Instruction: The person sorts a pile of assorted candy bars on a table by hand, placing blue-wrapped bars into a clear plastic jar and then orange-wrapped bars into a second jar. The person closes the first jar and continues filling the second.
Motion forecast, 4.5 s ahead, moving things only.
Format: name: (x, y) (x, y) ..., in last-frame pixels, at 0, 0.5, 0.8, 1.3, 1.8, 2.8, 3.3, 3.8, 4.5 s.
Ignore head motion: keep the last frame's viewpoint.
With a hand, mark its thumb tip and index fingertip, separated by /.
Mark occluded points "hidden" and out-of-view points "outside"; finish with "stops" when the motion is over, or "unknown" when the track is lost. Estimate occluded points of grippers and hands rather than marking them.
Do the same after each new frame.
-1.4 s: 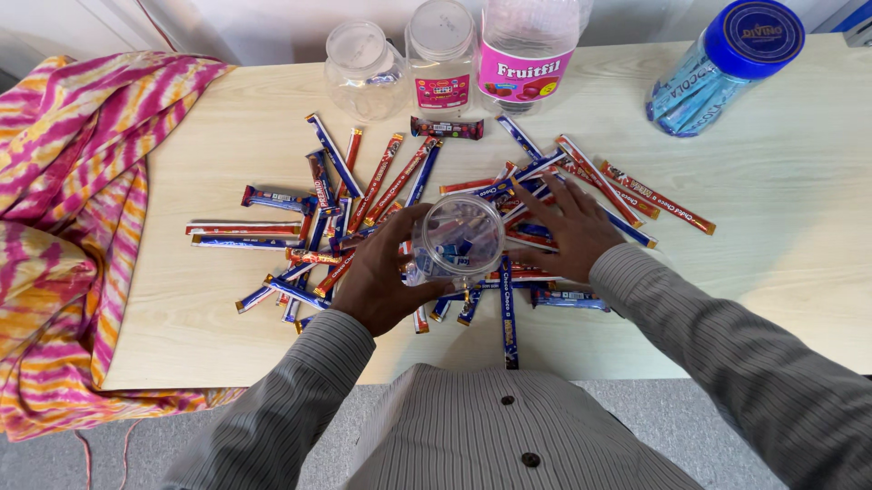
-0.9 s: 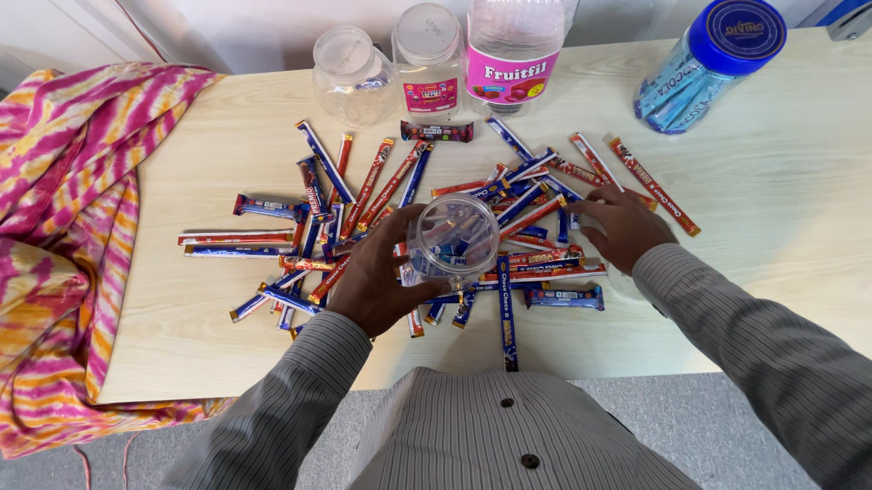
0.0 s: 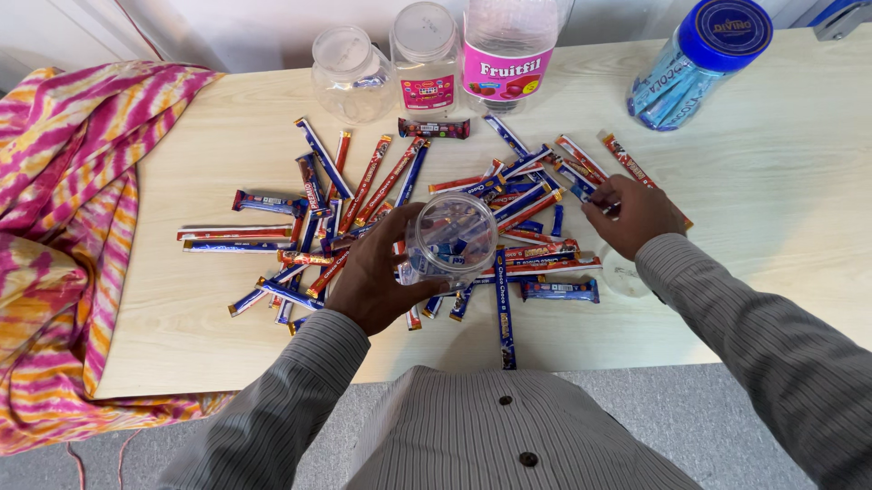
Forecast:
clear plastic jar: (451, 240) (463, 235) (464, 234) (457, 234) (454, 234) (473, 238) (454, 236) (441, 238) (455, 235)
small blue and white candy: (609, 208) (506, 188) (488, 198) hidden hidden hidden hidden hidden hidden
small blue candy: (557, 220) (557, 220) (557, 220) (557, 220) (567, 231) (509, 206) hidden hidden hidden
small blue and white candy: (530, 226) (530, 226) (530, 226) (530, 226) (530, 226) hidden hidden (576, 213) (491, 200)
left hand: (449, 290)/(429, 213) (461, 287)/(440, 206) (462, 284)/(443, 204) (455, 286)/(436, 207) (451, 285)/(428, 204) (468, 290)/(450, 205) (452, 288)/(429, 205) (439, 288)/(415, 210) (454, 285)/(433, 205)
right hand: (584, 212)/(596, 206) (528, 196)/(515, 179) (518, 204)/(506, 182) (558, 194)/(543, 182) (571, 237)/(563, 218) (528, 217)/(522, 195) (554, 237)/(534, 213) (555, 217)/(554, 199) (497, 206)/(501, 179)

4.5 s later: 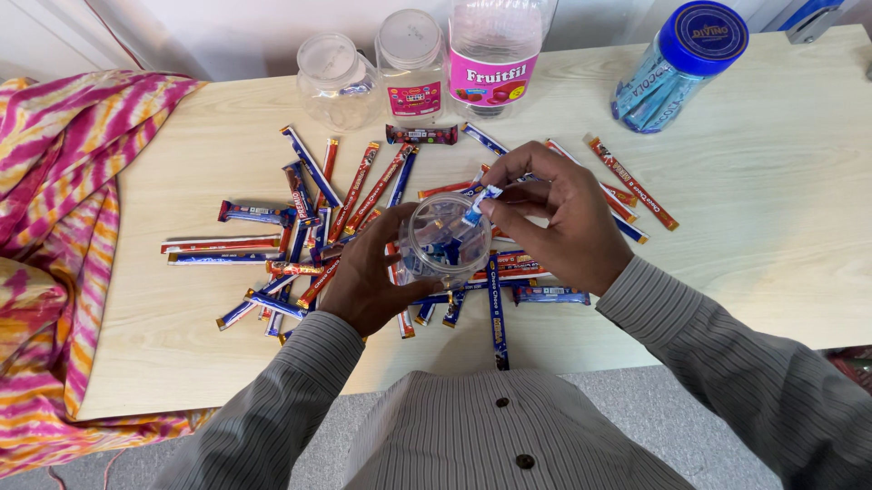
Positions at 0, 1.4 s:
clear plastic jar: (444, 241) (362, 219)
left hand: (443, 290)/(422, 210) (374, 264)/(336, 196)
right hand: (486, 212)/(489, 185) (479, 272)/(466, 225)

